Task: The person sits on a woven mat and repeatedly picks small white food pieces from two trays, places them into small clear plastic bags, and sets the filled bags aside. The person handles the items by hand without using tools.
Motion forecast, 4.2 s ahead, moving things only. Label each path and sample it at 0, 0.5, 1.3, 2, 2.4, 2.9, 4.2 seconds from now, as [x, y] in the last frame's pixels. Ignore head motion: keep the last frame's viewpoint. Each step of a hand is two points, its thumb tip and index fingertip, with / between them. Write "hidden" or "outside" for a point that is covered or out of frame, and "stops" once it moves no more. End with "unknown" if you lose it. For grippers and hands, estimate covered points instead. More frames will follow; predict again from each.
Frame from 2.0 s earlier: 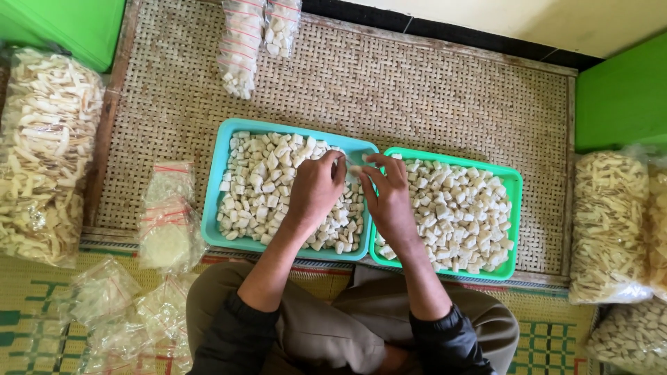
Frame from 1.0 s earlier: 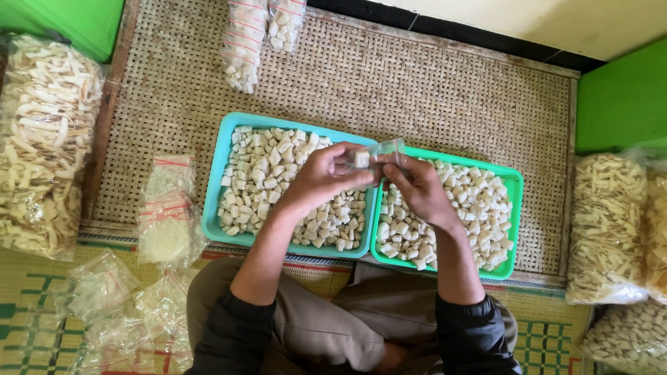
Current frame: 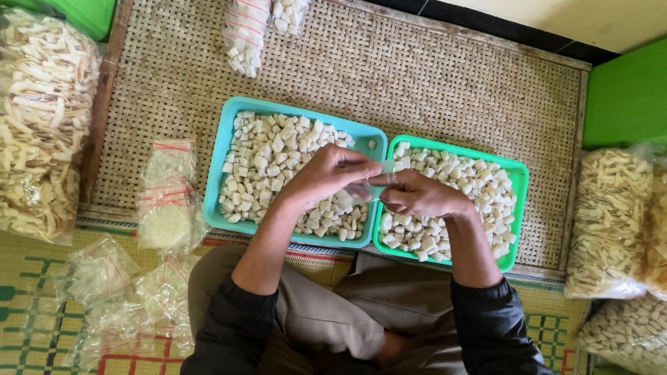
small clear zip bag: [370, 181] [364, 167] [346, 156] [331, 140] [335, 139] [335, 140] [343, 162]
left hand: [376, 177]/[382, 176] [354, 177]/[352, 177] [341, 153]/[335, 155] [323, 139]/[323, 137] [320, 136]/[324, 135] [318, 135]/[322, 132] [331, 148]/[335, 151]
right hand: [385, 197]/[356, 184] [393, 173]/[370, 154] [366, 167]/[350, 169] [345, 173]/[339, 169] [346, 176]/[345, 166] [336, 172]/[332, 169] [347, 159]/[348, 152]

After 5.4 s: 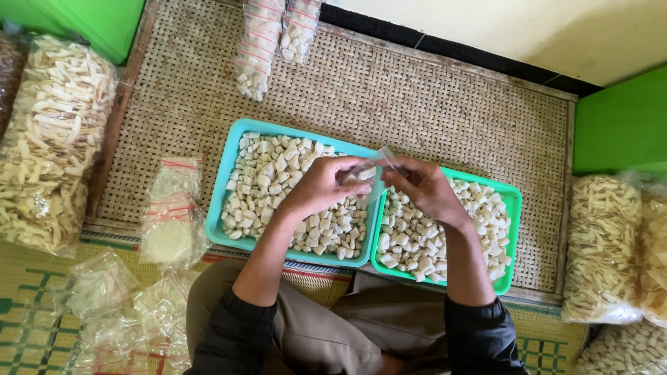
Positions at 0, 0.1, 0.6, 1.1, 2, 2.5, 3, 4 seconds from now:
small clear zip bag: [372, 174] [372, 173] [375, 172] [379, 164] [386, 163] [383, 164] [383, 182] [396, 175]
white food cube: hidden hidden [358, 178] [357, 163] [366, 166] hidden hidden hidden
white food cube: [366, 174] [366, 175] [372, 170] [374, 162] [384, 169] [385, 170] [384, 188] [390, 191]
left hand: [368, 189]/[375, 167] [368, 192]/[377, 170] [370, 195]/[378, 166] [368, 179]/[373, 157] [369, 178]/[374, 145] [370, 173]/[371, 150] [376, 181]/[378, 173] [380, 182]/[388, 179]
right hand: [389, 182]/[381, 167] [387, 190]/[380, 169] [390, 188]/[379, 161] [391, 188]/[382, 154] [401, 174]/[391, 168] [403, 174]/[391, 168] [394, 187]/[386, 184] [408, 182]/[398, 184]

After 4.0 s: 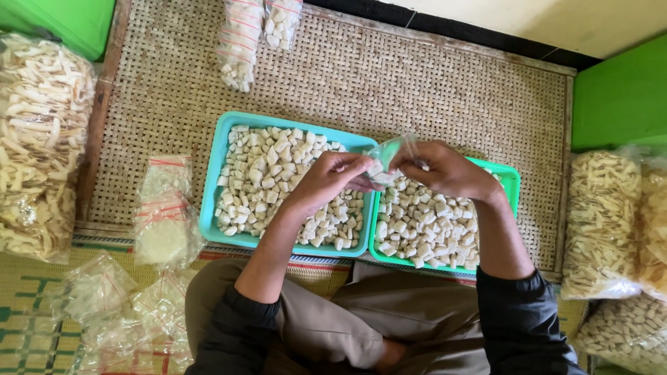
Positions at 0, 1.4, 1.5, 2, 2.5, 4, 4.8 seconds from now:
small clear zip bag: [388, 161] [349, 177] [349, 178] [339, 154] [334, 152] [362, 166] [374, 181]
white food cube: [382, 178] hidden hidden hidden hidden hidden [365, 196]
left hand: [371, 169]/[380, 166] [353, 172]/[353, 163] [351, 180]/[351, 173] [330, 147]/[331, 141] [321, 142]/[326, 138] [366, 175]/[356, 151] [365, 174]/[378, 154]
right hand: [400, 167]/[390, 171] [344, 194]/[344, 188] [345, 194]/[347, 182] [361, 173]/[361, 166] [341, 167]/[344, 163] [383, 177]/[375, 172] [397, 191]/[378, 181]

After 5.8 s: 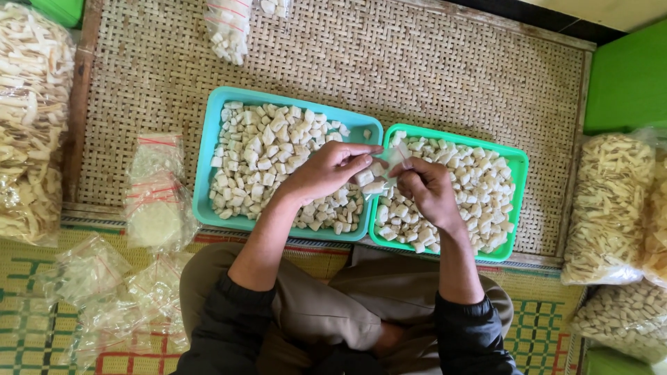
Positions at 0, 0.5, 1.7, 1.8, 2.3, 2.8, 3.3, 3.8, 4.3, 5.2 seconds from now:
small clear zip bag: [380, 170] [376, 174] [379, 179] [383, 171] [365, 158] [349, 163] [331, 143] [335, 141] [351, 156] [370, 155]
left hand: [371, 162]/[382, 150] [367, 161]/[377, 156] [370, 179]/[372, 179] [371, 176]/[371, 178] [355, 132]/[349, 117] [343, 152]/[341, 155] [314, 133]/[318, 136] [321, 136]/[319, 132] [345, 149]/[341, 155] [381, 184]/[382, 148]
right hand: [403, 173]/[391, 175] [400, 177]/[383, 179] [392, 188]/[372, 177] [396, 175]/[377, 164] [375, 169]/[370, 163] [343, 171]/[344, 170] [354, 155]/[351, 145] [348, 149]/[354, 136] [355, 160]/[360, 153] [393, 151]/[387, 145]

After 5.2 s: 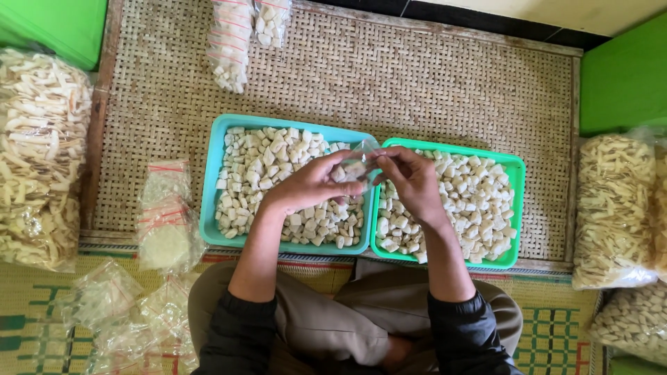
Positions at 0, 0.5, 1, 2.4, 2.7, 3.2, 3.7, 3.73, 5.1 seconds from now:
small clear zip bag: [357, 166] [358, 178] [346, 154] [347, 152] [348, 164] [355, 175] [363, 175] [364, 175] [370, 170]
white food cube: hidden hidden hidden [378, 126] [367, 139] hidden hidden hidden hidden
left hand: [366, 192]/[368, 159] [360, 193]/[373, 153] [347, 163]/[350, 153] [330, 136]/[351, 127] [337, 143]/[359, 133] [354, 157]/[371, 141] [363, 159]/[378, 150] [367, 169]/[379, 150] [364, 166]/[379, 150]
right hand: [380, 161]/[374, 155] [376, 190]/[365, 190] [383, 159]/[374, 146] [384, 130]/[377, 114] [371, 142]/[372, 132] [375, 158]/[367, 157] [384, 165]/[380, 165] [385, 164]/[381, 164] [395, 159]/[380, 155]

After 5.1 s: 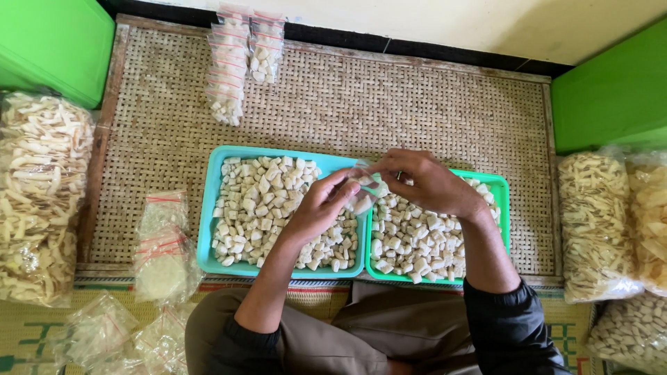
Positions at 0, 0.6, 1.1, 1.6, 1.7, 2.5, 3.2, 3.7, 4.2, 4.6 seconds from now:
small clear zip bag: [365, 190] [374, 183] [354, 186] [338, 202] [337, 201] [330, 198] [337, 206] [337, 209] [341, 204] [349, 196]
white food cube: hidden hidden hidden [345, 175] [345, 175] [342, 185] [340, 194] hidden hidden hidden
left hand: [360, 186]/[372, 171] [358, 187]/[363, 171] [355, 181]/[355, 176] [336, 203]/[332, 200] [333, 201]/[330, 204] [324, 187]/[326, 188] [334, 191]/[335, 195] [334, 194]/[333, 200] [341, 182]/[340, 191] [355, 204]/[352, 191]
right hand: [387, 179]/[373, 175] [398, 173]/[384, 174] [367, 196]/[360, 197] [344, 207]/[343, 209] [341, 215]/[341, 217] [350, 176]/[345, 177] [347, 197]/[341, 191] [343, 218]/[338, 196] [350, 205]/[347, 201] [368, 195]/[361, 191]

